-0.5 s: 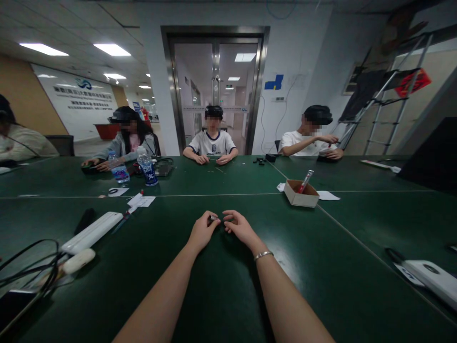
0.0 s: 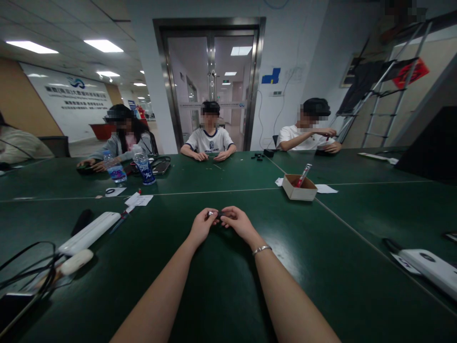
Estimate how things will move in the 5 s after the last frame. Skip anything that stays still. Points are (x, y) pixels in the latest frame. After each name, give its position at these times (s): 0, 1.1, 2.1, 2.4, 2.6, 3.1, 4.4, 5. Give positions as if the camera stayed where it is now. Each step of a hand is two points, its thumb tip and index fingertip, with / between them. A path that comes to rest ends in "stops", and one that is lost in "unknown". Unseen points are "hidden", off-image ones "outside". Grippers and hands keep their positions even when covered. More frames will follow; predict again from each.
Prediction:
left hand: (218, 212)/(218, 212) (218, 214)/(217, 216) (214, 211)/(213, 227) (217, 214)/(216, 219) (217, 216)/(217, 215) (217, 215)/(217, 220) (217, 216)/(218, 215) (215, 215)/(218, 214)

